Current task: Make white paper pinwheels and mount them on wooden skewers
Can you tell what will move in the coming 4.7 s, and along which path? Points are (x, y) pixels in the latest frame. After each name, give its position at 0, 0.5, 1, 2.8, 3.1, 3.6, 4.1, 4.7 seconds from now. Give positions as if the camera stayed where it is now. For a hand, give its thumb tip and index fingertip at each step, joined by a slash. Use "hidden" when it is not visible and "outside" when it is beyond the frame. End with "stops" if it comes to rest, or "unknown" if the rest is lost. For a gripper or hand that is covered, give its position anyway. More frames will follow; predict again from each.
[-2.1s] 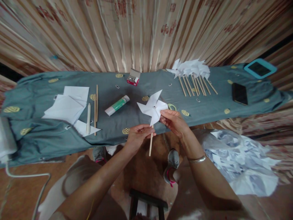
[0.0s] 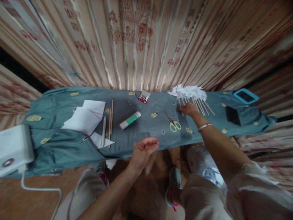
left hand: (161, 145)/(157, 141) (158, 146)/(155, 141) (152, 144)/(151, 141) unknown
right hand: (179, 109)/(182, 110) (179, 108)/(183, 110) (163, 124)/(161, 122) (151, 127)/(151, 121) stops

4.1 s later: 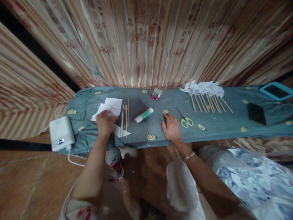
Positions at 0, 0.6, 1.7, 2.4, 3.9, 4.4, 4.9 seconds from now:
white paper square: (105, 111) (107, 111) (115, 110) (162, 124) (166, 127) stops
left hand: (116, 117)/(110, 112) (113, 114)/(113, 113) (109, 111)/(109, 109) (152, 124)/(147, 125) (160, 132)/(161, 132) (157, 131)/(158, 128) (161, 131)/(161, 124)
right hand: (163, 121)/(163, 116) (163, 121)/(163, 115) (163, 121)/(164, 115) (176, 121)/(175, 115) (171, 133)/(170, 129) (171, 129)/(171, 125) (170, 128)/(170, 124)

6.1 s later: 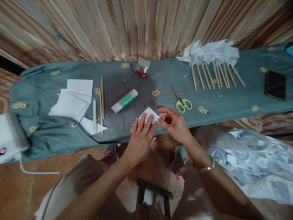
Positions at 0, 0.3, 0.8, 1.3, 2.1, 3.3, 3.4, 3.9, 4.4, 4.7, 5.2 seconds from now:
white paper square: (148, 117) (149, 117) (148, 117) (148, 117) (149, 118) (151, 119) (154, 116) (152, 118) (157, 125) (155, 120) (152, 120)
left hand: (154, 136)/(157, 123) (152, 134)/(156, 122) (154, 135)/(156, 121) (156, 137)/(156, 121) (149, 137)/(149, 121) (141, 134)/(139, 116) (144, 133)/(147, 116) (149, 128)/(156, 119) (153, 132)/(156, 132) (149, 129)/(150, 128) (145, 126)/(145, 116)
right hand: (160, 120)/(157, 111) (159, 119)/(157, 111) (159, 118)/(157, 110) (159, 118)/(157, 110) (162, 121)/(160, 112) (164, 123)/(163, 124) (165, 125)/(162, 125) (157, 131)/(155, 129) (170, 128)/(160, 124) (166, 125)/(162, 126) (161, 119)/(160, 118)

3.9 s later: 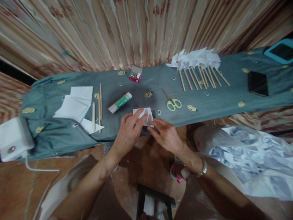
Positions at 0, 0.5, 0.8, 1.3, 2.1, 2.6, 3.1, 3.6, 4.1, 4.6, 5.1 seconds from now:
white paper square: (144, 116) (149, 122) (147, 118) stops
left hand: (141, 125)/(147, 116) (145, 129)/(149, 128) (142, 126)/(143, 125) (138, 123)/(139, 115) (148, 136)/(151, 123) (148, 137)/(151, 122) (148, 137)/(150, 122) (148, 138)/(150, 122) (142, 138)/(144, 124) (131, 141)/(134, 128) (129, 143)/(131, 129)
right hand: (149, 127)/(148, 126) (161, 124)/(152, 121) (157, 122)/(154, 123) (153, 118)/(152, 117) (154, 117)/(153, 114) (153, 117)/(153, 114) (153, 117)/(153, 114) (152, 120)/(154, 111) (157, 120)/(156, 112) (161, 119)/(158, 113) (164, 119)/(156, 114)

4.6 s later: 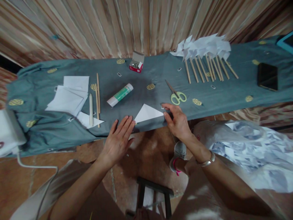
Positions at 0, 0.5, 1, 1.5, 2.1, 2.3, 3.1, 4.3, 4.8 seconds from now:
white paper square: (147, 114) (147, 114) (147, 114) (143, 118) (138, 113) (138, 111) (136, 99) (138, 95) (138, 95)
green-handled scissors: (176, 94) (176, 94) (176, 94) (176, 94) (176, 94) (175, 94) (168, 101) (157, 126) (158, 126)
left hand: (132, 136)/(135, 122) (130, 138)/(132, 124) (133, 136)/(134, 124) (135, 118)/(140, 120) (135, 115)/(133, 119) (136, 112)/(134, 116) (132, 101)/(130, 104) (135, 99)/(134, 99) (135, 99)/(135, 100)
right hand: (165, 113)/(162, 106) (168, 113)/(160, 108) (159, 115)/(158, 115) (157, 118)/(154, 117) (168, 106)/(162, 104) (179, 98)/(177, 94) (168, 106)/(169, 101) (160, 135)/(150, 126) (159, 134)/(151, 126)

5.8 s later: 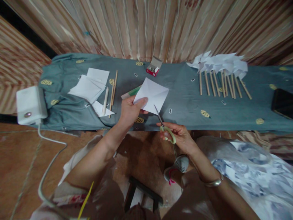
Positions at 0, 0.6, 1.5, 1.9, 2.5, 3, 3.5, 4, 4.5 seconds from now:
white paper square: (152, 96) (153, 98) (154, 100) (154, 100) (154, 100) (153, 99) (164, 116) (163, 106) (157, 98)
green-handled scissors: (163, 126) (164, 126) (164, 125) (164, 125) (164, 126) (183, 118) (187, 112) (187, 106) (176, 105)
left hand: (148, 98)/(147, 98) (150, 99)/(148, 100) (153, 101)/(149, 103) (152, 101)/(149, 103) (152, 101)/(149, 103) (150, 100)/(147, 102) (163, 116)/(158, 116) (150, 94)/(155, 100) (169, 111)/(163, 111)
right hand: (162, 134)/(157, 126) (162, 134)/(158, 126) (162, 133)/(159, 126) (161, 133)/(159, 127) (161, 133)/(158, 127) (179, 123)/(175, 117) (176, 121)/(180, 109) (174, 111)/(180, 105) (165, 109)/(170, 103)

